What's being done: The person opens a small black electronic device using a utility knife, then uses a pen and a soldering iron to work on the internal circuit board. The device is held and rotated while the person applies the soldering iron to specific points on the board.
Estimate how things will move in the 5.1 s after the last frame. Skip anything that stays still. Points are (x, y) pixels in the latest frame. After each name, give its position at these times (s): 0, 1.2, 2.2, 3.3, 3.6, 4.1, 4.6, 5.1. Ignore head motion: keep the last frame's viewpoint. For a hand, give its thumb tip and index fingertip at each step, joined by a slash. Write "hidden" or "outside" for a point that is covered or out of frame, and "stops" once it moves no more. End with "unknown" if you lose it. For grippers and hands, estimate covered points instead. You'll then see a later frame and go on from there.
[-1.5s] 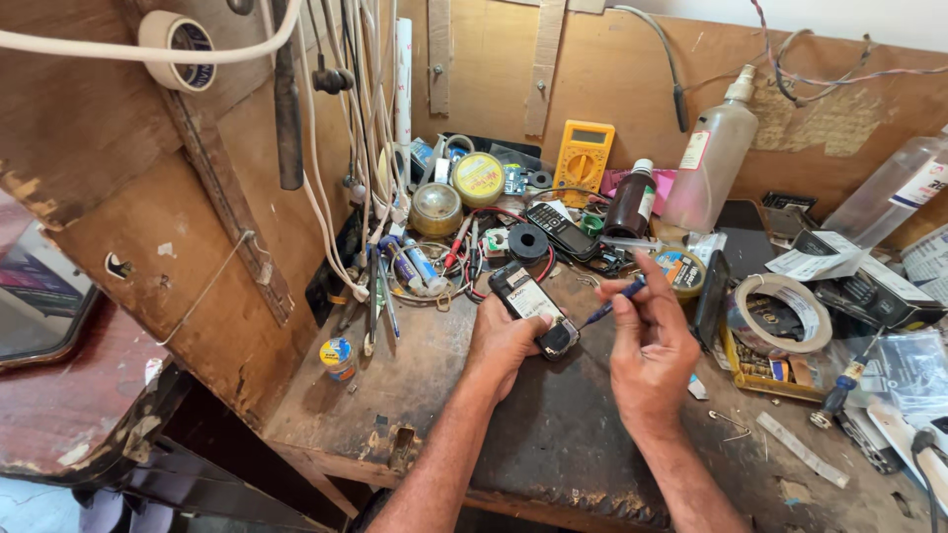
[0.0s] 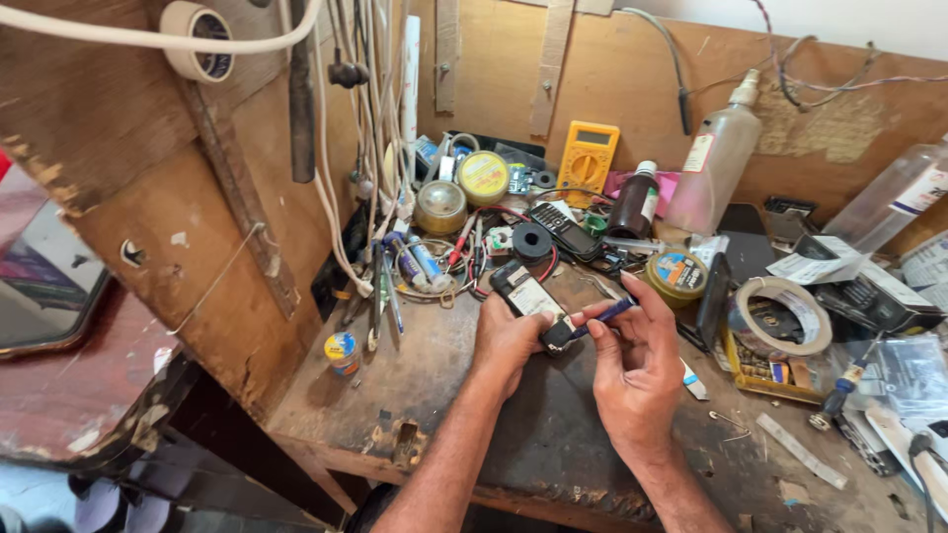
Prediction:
blue pen-like screwdriver: (607, 314) (596, 320) (591, 322) (710, 347) (730, 378) (723, 372) stops
white and yellow utility knife: (687, 375) (687, 375) (687, 375) (687, 375) (687, 375) (643, 334) (629, 344) (614, 344)
left hand: (548, 318)/(539, 300) (547, 317)/(541, 302) (548, 317)/(544, 306) (542, 309)/(531, 295) (536, 301)/(528, 280) (553, 290)/(539, 267) stops
right hand: (596, 323)/(628, 278) (572, 328)/(605, 284) (583, 334)/(602, 294) (698, 356)/(706, 334) (669, 351)/(683, 343) (640, 343)/(662, 343) (598, 346)/(598, 322) (583, 350)/(587, 327)

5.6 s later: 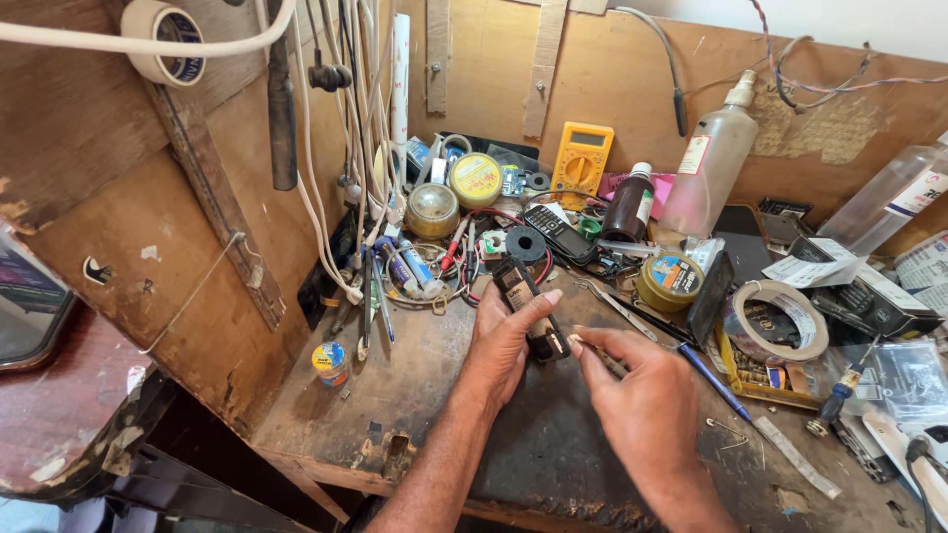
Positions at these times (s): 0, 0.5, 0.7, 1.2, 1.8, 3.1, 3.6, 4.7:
small black mobile phone with white label: (530, 311) (530, 310) (530, 311) (528, 311) (526, 311) (527, 301) (536, 277) (534, 272)
white and yellow utility knife: (607, 360) (604, 348) (605, 347) (606, 350) (604, 351) (614, 351) (619, 312) (613, 308)
left hand: (553, 298)/(535, 268) (550, 293)/(538, 266) (550, 292)/(536, 267) (550, 294)/(537, 268) (547, 292)/(538, 270) (544, 276)/(531, 260) (557, 257)/(530, 245) (554, 253)/(536, 242)
right hand: (580, 347)/(583, 328) (578, 345)/(584, 325) (573, 346)/(575, 329) (573, 349)/(571, 334) (571, 345)/(574, 330) (587, 336)/(593, 317) (594, 313)/(601, 297) (586, 310)/(594, 293)

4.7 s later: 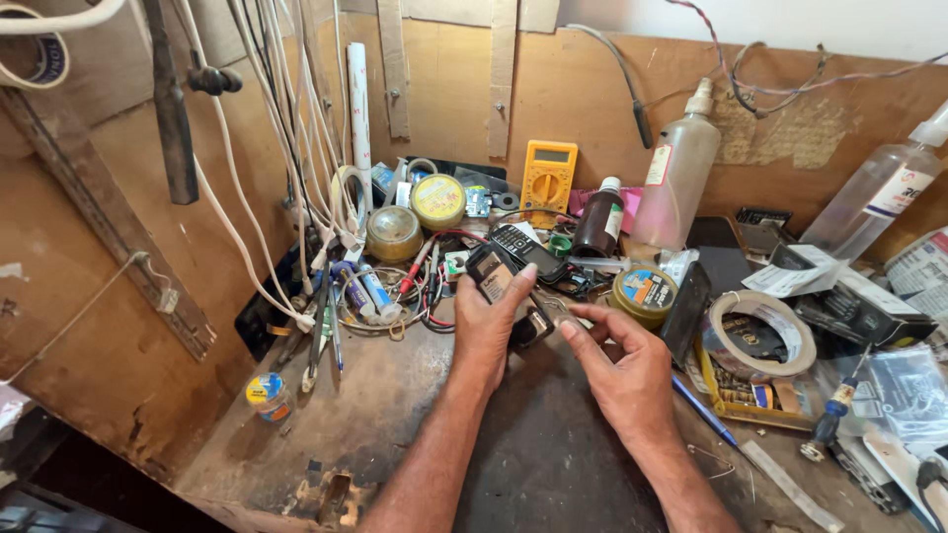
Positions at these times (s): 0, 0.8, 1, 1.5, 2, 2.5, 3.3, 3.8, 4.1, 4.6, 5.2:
small black mobile phone with white label: (510, 293) (540, 308) (548, 315) (548, 316) (546, 316) (538, 316) (517, 304) stops
white and yellow utility knife: (578, 324) (597, 340) (605, 333) (605, 330) (598, 330) (595, 335) (595, 353) (598, 349) (597, 355) (599, 350) (591, 349)
left hand: (528, 272)/(512, 262) (542, 303)/(536, 273) (548, 303)/(534, 272) (542, 298)/(539, 259) (536, 299)/(537, 258) (542, 277)/(539, 262) (532, 280)/(501, 259) (531, 278)/(501, 263) (532, 279)/(495, 260) (525, 277)/(499, 263) (524, 277)/(496, 261)
right hand: (564, 331)/(572, 313) (562, 342)/(592, 327) (582, 328)/(597, 324) (598, 323)/(596, 329) (591, 326)/(592, 327) (577, 333)/(582, 323) (571, 344)/(574, 331) stops

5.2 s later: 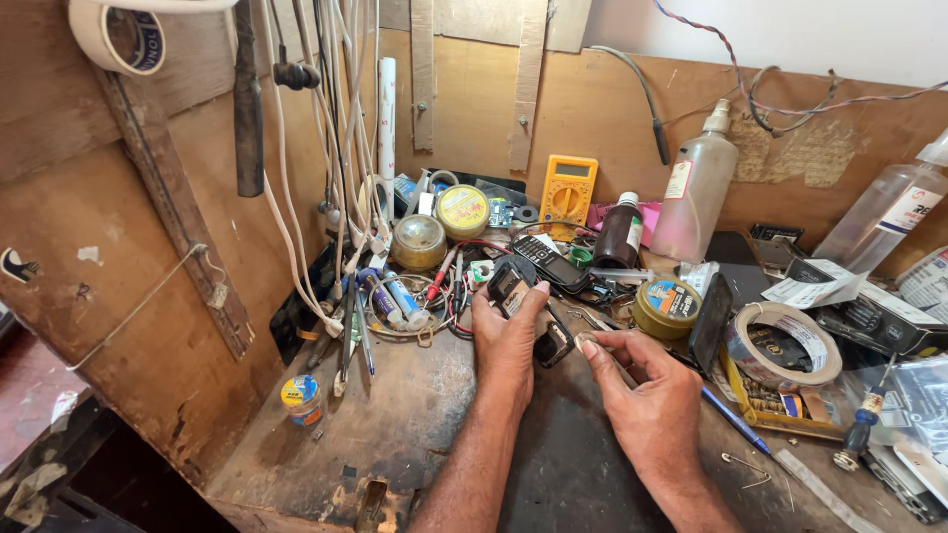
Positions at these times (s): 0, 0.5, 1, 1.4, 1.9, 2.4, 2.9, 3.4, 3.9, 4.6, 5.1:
small black mobile phone with white label: (529, 312) (530, 313) (533, 313) (532, 312) (529, 313) (528, 310) (529, 319) (543, 344) (544, 329) stops
white and yellow utility knife: (612, 360) (619, 362) (618, 362) (617, 361) (606, 348) (614, 351) (611, 340) (623, 337) (619, 337) (609, 298) (612, 313)
left hand: (542, 288)/(512, 273) (542, 286)/(511, 274) (542, 285)/(509, 274) (544, 287)/(508, 274) (546, 288)/(519, 272) (549, 284)/(519, 269) (516, 292)/(497, 279) (528, 333)/(483, 277) (561, 352)/(542, 282) (564, 333)/(560, 301) (565, 343)/(536, 288)
right hand: (589, 350)/(594, 339) (591, 349)/(594, 335) (589, 350)/(594, 337) (592, 349)/(594, 337) (590, 350)/(588, 350) (587, 350)/(588, 345) (588, 343)/(592, 321) (589, 342)/(597, 310) (623, 317)/(607, 324) (587, 296)/(587, 290) (584, 300)/(587, 292)

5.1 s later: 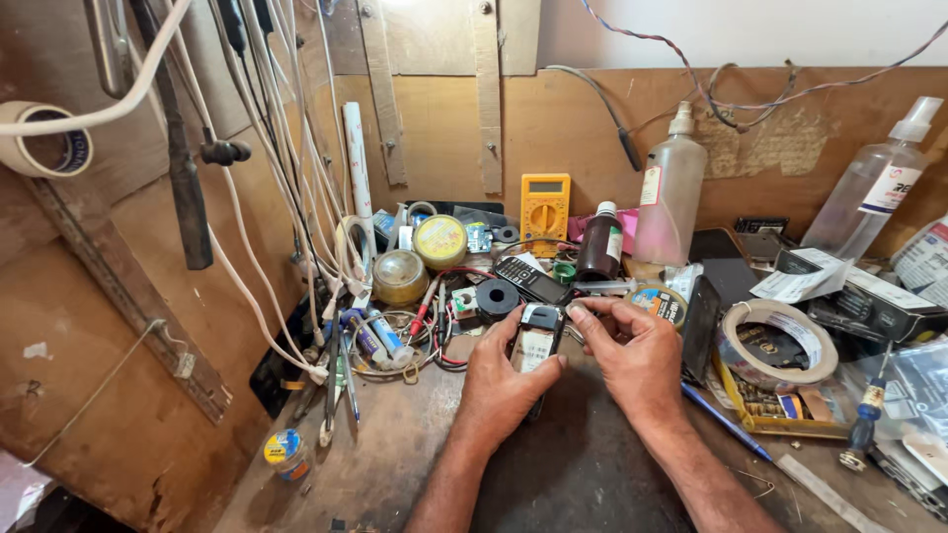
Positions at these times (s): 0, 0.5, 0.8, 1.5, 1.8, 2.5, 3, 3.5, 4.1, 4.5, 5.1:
small black mobile phone with white label: (535, 351) (537, 348) (538, 347) (529, 346) (537, 348) (543, 350) (549, 357) (552, 362) (552, 361) (546, 354) (539, 345)
white and yellow utility knife: (604, 323) (605, 326) (606, 330) (597, 322) (604, 338) (608, 332) (599, 328) (592, 331) (638, 304) (630, 319) (610, 342)
left hand: (560, 359)/(527, 306) (563, 365)/(524, 304) (559, 368)/(526, 309) (552, 368)/(526, 309) (558, 371)/(532, 310) (564, 368)/(530, 313) (564, 383)/(536, 306) (570, 385)/(537, 312) (568, 385)/(539, 310) (566, 377)/(532, 305) (558, 365)/(518, 294)
right hand: (575, 313)/(578, 305) (584, 319)/(579, 316) (584, 322)/(579, 319) (570, 317)/(569, 309) (581, 325)/(576, 324) (588, 324)/(583, 320) (556, 348)/(576, 313) (566, 335)/(575, 323) (611, 300)/(606, 296) (604, 322)/(623, 304) (575, 357)/(578, 345)

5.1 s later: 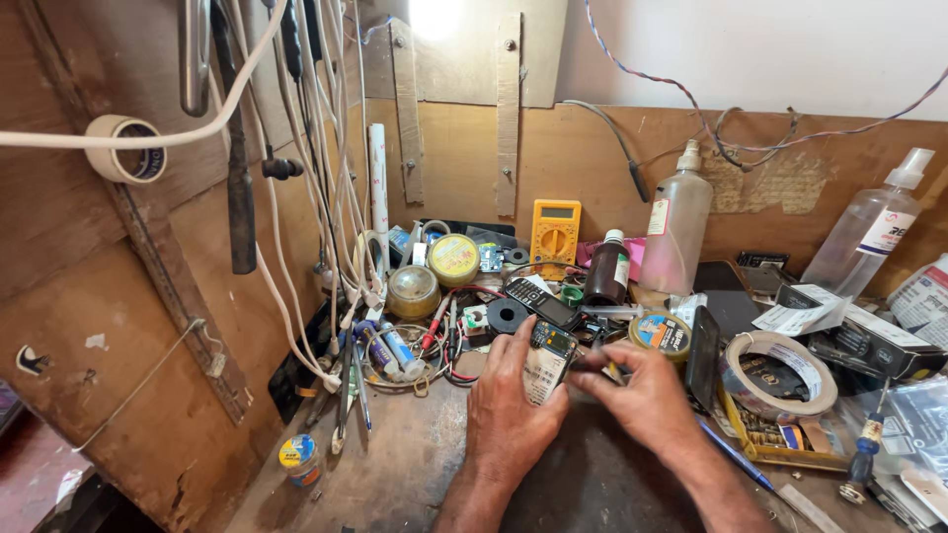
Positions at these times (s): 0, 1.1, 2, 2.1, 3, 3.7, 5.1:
small black mobile phone with white label: (544, 366) (552, 374) (548, 379) (548, 379) (550, 385) stops
white and yellow utility knife: (612, 367) (644, 345) (636, 350) (625, 362) (608, 371) (607, 367) (616, 360)
left hand: (562, 387)/(525, 315) (567, 396)/(536, 327) (552, 358)/(541, 353) (545, 352)/(532, 352) (538, 363)/(529, 351) (542, 364)/(535, 353) (541, 366)/(538, 355)
right hand: (577, 380)/(580, 368) (601, 345)/(599, 337) (590, 347)/(587, 337) (587, 353)/(588, 346) (572, 372)/(578, 361) (574, 364)/(584, 364) (581, 353)/(587, 350)

